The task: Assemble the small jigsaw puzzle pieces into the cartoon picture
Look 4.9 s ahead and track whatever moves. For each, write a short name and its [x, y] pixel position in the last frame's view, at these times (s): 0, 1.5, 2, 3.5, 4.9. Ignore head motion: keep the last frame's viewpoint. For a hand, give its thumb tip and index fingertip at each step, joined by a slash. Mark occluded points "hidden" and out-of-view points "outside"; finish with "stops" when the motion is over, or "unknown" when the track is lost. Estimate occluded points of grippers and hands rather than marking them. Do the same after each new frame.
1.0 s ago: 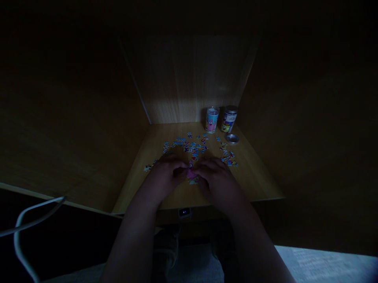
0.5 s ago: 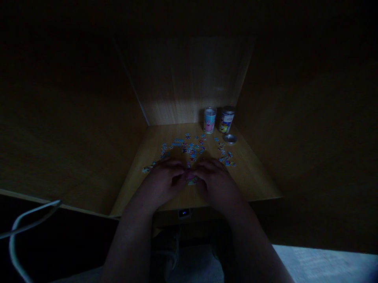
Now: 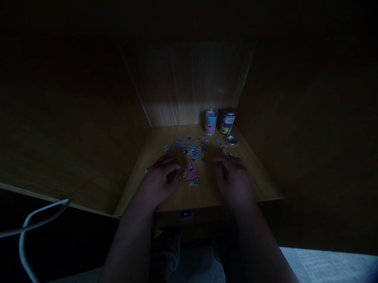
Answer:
pink jigsaw piece: hidden hidden [208, 174] [192, 173] [197, 173]
left hand: [181, 170]/[184, 175] [191, 185]/[193, 173] [194, 183]/[194, 171] [198, 180]/[194, 171] [198, 180]/[200, 170]
right hand: [220, 166]/[212, 161] [213, 175]/[215, 178] [209, 176]/[210, 179] [196, 174]/[193, 176] [197, 172]/[205, 171]

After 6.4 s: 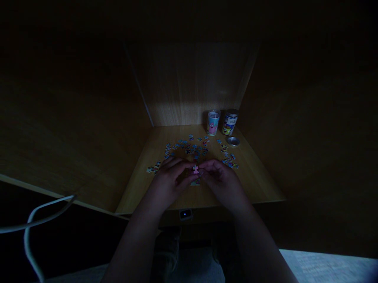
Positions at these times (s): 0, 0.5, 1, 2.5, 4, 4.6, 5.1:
left hand: [198, 176]/[198, 168] [190, 171]/[194, 170] [186, 177]/[199, 180] [195, 189]/[200, 190] [193, 176]/[197, 177] [197, 182]/[203, 184] [197, 180]/[203, 182]
right hand: [199, 170]/[199, 170] [201, 168]/[204, 165] [202, 166]/[199, 162] [200, 172]/[198, 174] [233, 157]/[229, 156] [234, 161]/[228, 154] [235, 164]/[229, 153]

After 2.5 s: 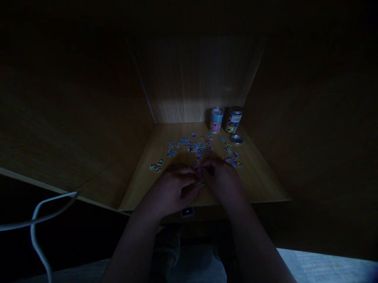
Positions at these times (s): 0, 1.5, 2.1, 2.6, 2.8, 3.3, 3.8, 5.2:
left hand: [198, 187]/[204, 188] [197, 174]/[200, 175] [201, 180]/[206, 182] [201, 178]/[206, 180] [195, 173]/[202, 172] [142, 150]/[136, 142] [137, 149]/[134, 144] [169, 176]/[174, 179]
right hand: [203, 169]/[201, 172] [237, 155]/[233, 154] [237, 160]/[231, 153] [239, 162]/[233, 151] [246, 162]/[247, 144] [251, 155]/[262, 143] [252, 152]/[260, 144] [245, 152]/[253, 145]

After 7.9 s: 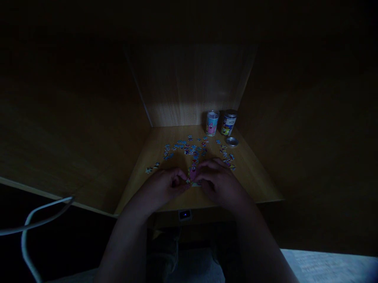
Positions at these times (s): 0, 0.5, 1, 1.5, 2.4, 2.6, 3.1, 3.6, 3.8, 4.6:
left hand: [189, 186]/[186, 186] [190, 186]/[189, 186] [189, 186]/[190, 186] [190, 188]/[191, 190] [190, 189]/[194, 192] [188, 193]/[193, 185] [189, 187]/[195, 185] [190, 185]/[194, 179] [195, 184]/[197, 170] [198, 186]/[201, 176]
right hand: [202, 179]/[194, 183] [203, 179]/[194, 185] [203, 180]/[194, 185] [203, 180]/[194, 185] [203, 179]/[194, 184] [206, 178]/[195, 181] [217, 168]/[207, 165] [215, 168]/[206, 167] [214, 168]/[205, 168] [203, 173]/[197, 168]

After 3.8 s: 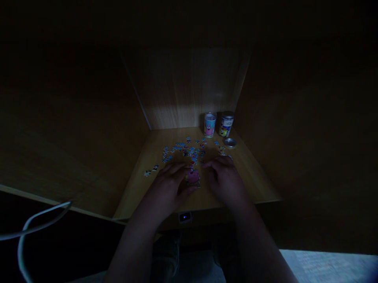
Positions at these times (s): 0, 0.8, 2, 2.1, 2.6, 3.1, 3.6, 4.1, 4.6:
left hand: [194, 186]/[195, 172] [196, 188]/[199, 178] [195, 185]/[197, 176] [195, 185]/[197, 176] [194, 181]/[197, 168] [192, 174]/[189, 158] [187, 175]/[196, 172] [193, 179]/[197, 179] [189, 175]/[192, 176]
right hand: [212, 170]/[203, 170] [201, 175]/[195, 170] [215, 171]/[208, 166] [215, 171]/[208, 165] [207, 172]/[203, 164] [197, 172]/[196, 159] [199, 167]/[198, 154] [192, 167]/[191, 158] [199, 168]/[202, 171]

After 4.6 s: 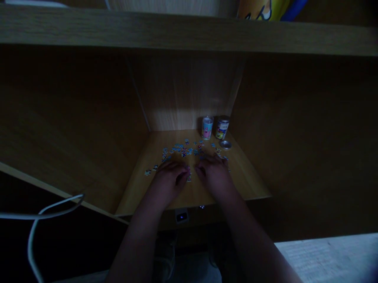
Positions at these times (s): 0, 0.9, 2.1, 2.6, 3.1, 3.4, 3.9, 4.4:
pink and blue jigsaw piece: [196, 167] [199, 174] [198, 173] [196, 172] stops
left hand: [188, 174]/[191, 175] [182, 172]/[185, 173] [189, 181]/[194, 178] [191, 183]/[196, 179] stops
right hand: [198, 168]/[200, 171] [208, 171]/[202, 169] [201, 174]/[199, 172] [200, 174]/[198, 172] [200, 173]/[199, 172] [199, 174]/[198, 172] stops

